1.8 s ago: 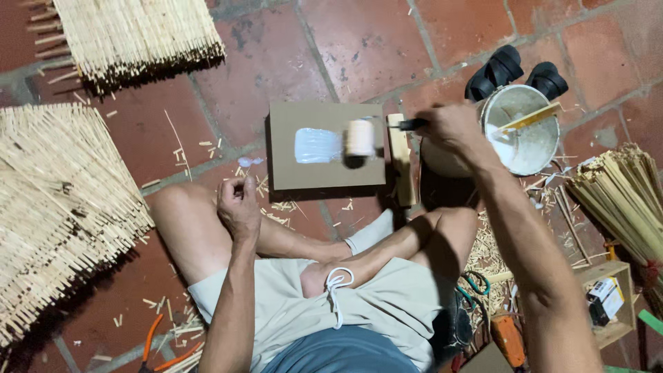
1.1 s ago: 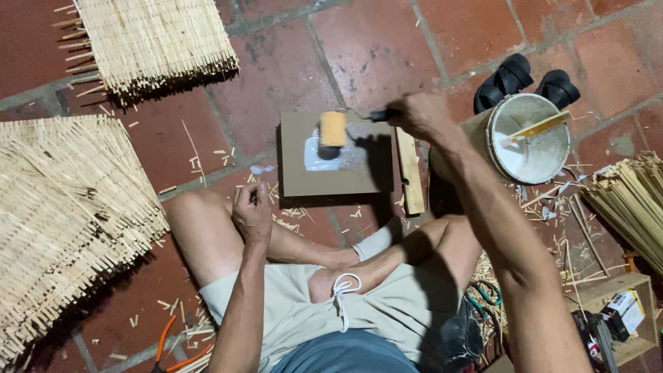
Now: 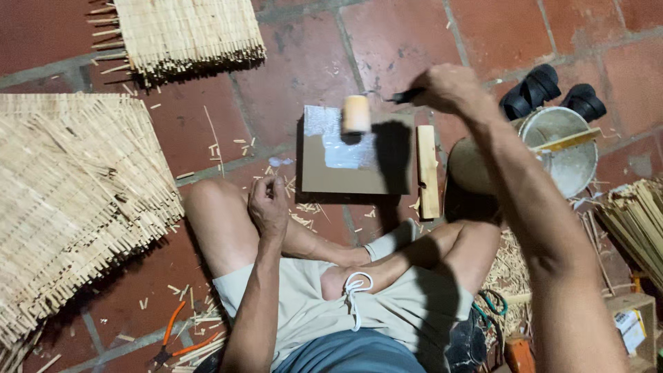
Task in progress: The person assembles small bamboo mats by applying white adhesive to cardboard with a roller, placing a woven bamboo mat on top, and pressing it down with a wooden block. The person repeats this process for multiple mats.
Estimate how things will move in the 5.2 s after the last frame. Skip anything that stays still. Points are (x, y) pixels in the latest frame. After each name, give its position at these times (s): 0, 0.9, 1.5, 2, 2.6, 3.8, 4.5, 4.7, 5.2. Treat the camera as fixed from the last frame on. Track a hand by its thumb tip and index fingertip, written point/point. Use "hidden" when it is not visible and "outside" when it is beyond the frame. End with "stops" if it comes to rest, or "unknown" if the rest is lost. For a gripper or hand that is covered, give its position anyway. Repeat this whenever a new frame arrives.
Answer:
small orange glue roller with black handle: (357, 115) (410, 169) (323, 134) (398, 178) (332, 173) (340, 152) (319, 174) (320, 180) (343, 168)
left hand: (279, 179)/(276, 180) (276, 187)/(274, 186) (275, 183)/(272, 180) (276, 187)/(274, 183) (265, 184)/(263, 180) (258, 179)/(263, 185) (256, 181)/(264, 187) (257, 178)/(265, 183) (254, 181)/(260, 185)
right hand: (409, 100)/(410, 91) (424, 225)/(431, 220) (383, 160)/(385, 149) (460, 195)/(454, 180) (399, 171)/(390, 156) (405, 164)/(404, 149) (338, 241)/(344, 221) (341, 246)/(347, 225) (412, 194)/(410, 177)

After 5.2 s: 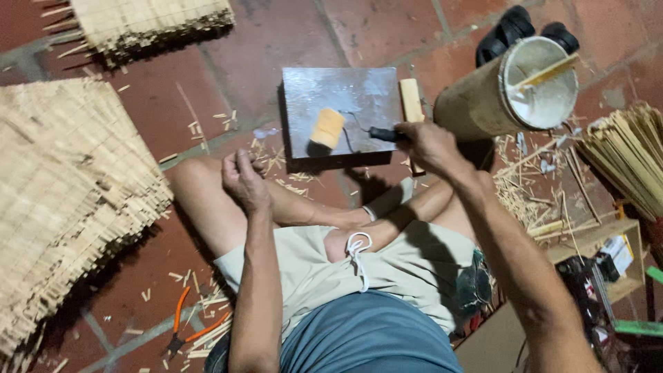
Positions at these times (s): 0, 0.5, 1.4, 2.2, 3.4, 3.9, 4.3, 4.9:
small orange glue roller with black handle: (328, 128) (369, 128) (382, 99) (376, 110) (367, 79) (337, 117) (393, 90) (405, 152)
left hand: (240, 151)/(247, 155) (239, 152)/(246, 158) (242, 153)/(247, 158) (252, 153)/(252, 155) (258, 155)/(257, 155) stops
right hand: (401, 144)/(397, 128) (435, 133)/(438, 126) (412, 147)/(420, 144) (427, 140)/(433, 133) (420, 75)/(416, 61) (390, 109)/(382, 99) (449, 109)/(451, 103) (440, 197)/(439, 185)

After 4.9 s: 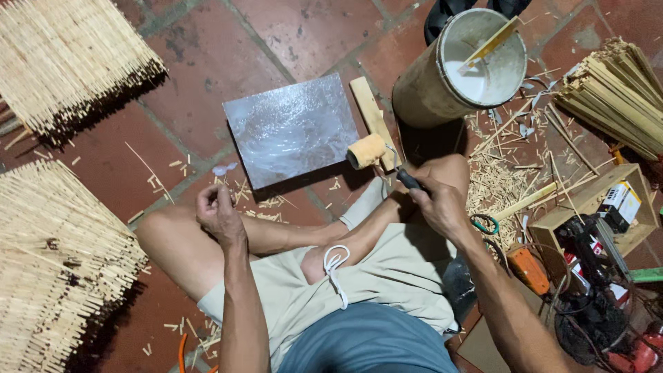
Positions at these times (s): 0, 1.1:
small orange glue roller with black handle: (368, 150) (345, 149)
right hand: (412, 188)/(410, 176) (422, 157)/(419, 138)

